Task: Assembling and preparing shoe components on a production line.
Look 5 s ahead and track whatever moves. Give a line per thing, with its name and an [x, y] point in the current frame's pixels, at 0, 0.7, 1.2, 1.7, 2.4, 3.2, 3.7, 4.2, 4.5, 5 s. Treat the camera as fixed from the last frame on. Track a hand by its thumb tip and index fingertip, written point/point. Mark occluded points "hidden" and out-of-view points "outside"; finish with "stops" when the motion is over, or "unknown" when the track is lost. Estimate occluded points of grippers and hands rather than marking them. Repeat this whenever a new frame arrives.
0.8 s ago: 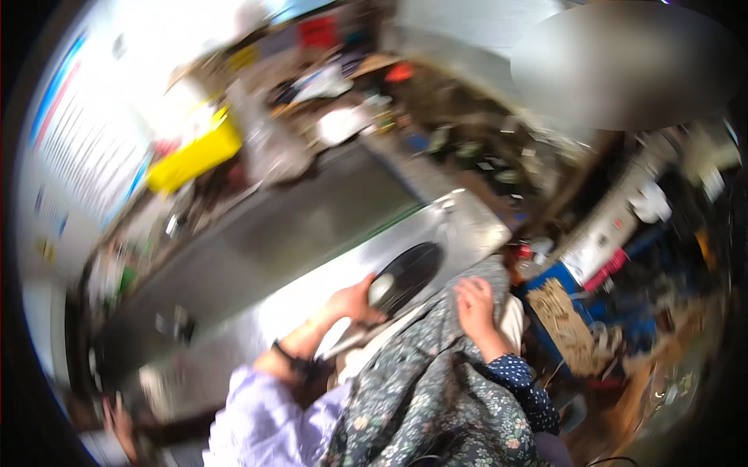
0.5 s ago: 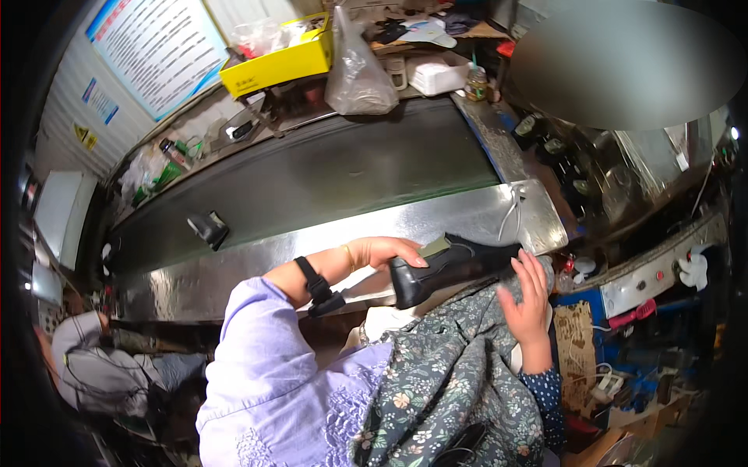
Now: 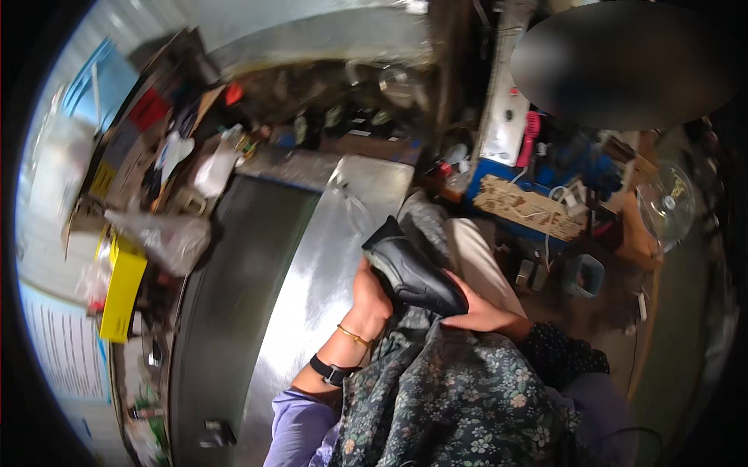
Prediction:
black leather shoe with white insole bottom: [414, 271] [639, 108] [630, 107] [627, 88] [630, 106] stops
black leather shoe with white insole bottom: [216, 435] [216, 435] [216, 435] [216, 435] [216, 425] [229, 387] [247, 301] [245, 285] [368, 249] [425, 272]
left hand: [373, 254]/[394, 248] [440, 302]/[443, 295] [442, 299]/[445, 291] [375, 284]/[377, 276] [227, 426]/[233, 441] [222, 359]/[227, 355] [245, 305]/[224, 287] [237, 292]/[234, 307] [335, 281]/[323, 274] [424, 247]/[395, 213]
right hand: [446, 322]/[444, 270] [636, 147]/[642, 114] [610, 139]/[621, 111] [619, 109]/[625, 87] [526, 243]/[527, 239] [496, 242]/[495, 242] [489, 254]/[487, 256] [488, 247]/[486, 243] [405, 219]/[405, 180] [421, 228]/[418, 219]

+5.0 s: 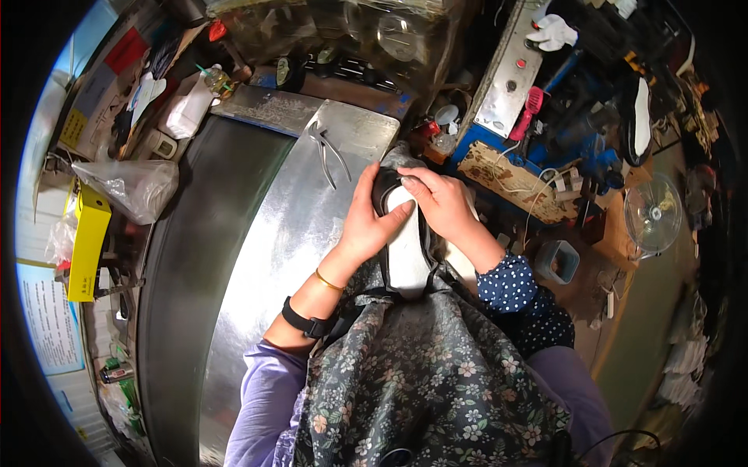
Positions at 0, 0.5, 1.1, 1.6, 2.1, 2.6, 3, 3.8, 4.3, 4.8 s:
black leather shoe with white insole bottom: [404, 236] [386, 226] [400, 243] [406, 254] [381, 228] [407, 244] [414, 287] [439, 255] [452, 246] [442, 267]
metal pliers: [327, 153] [327, 153] [327, 153] [327, 153] [327, 153] [327, 153] [327, 151] [489, 263] [477, 249] [495, 264]
left hand: [404, 206]/[375, 165] [397, 184]/[377, 150] [396, 192]/[388, 173] [394, 183]/[395, 173] [376, 182]/[377, 191] [319, 171]/[352, 172] [444, 278]/[436, 254] [446, 271]/[440, 229] [455, 264]/[446, 226] [473, 254]/[464, 240]
right hand: [403, 184]/[401, 175] [416, 203]/[414, 190] [406, 212]/[416, 215] [416, 263]/[426, 231] [394, 233]/[392, 217] [440, 258]/[426, 215] [325, 181]/[337, 164] [491, 285]/[494, 292] [483, 259]/[486, 248] [510, 276]/[518, 267]

